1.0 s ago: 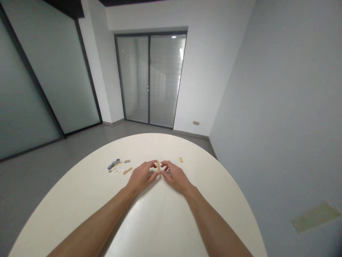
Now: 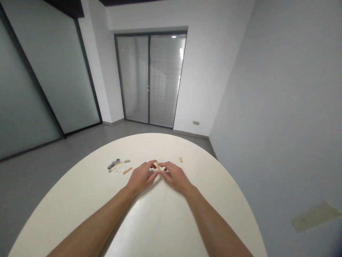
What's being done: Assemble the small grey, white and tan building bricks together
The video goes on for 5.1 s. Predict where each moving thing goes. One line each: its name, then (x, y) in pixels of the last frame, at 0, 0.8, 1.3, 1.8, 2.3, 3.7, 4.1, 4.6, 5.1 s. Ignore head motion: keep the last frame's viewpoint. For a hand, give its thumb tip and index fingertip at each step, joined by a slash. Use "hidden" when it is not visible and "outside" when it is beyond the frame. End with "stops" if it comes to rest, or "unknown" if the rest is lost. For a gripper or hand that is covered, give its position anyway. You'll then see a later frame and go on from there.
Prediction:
left hand: (157, 172)/(157, 162) (158, 172)/(157, 162) (155, 170)/(156, 164) (154, 168)/(154, 167) (154, 169)/(154, 170) stops

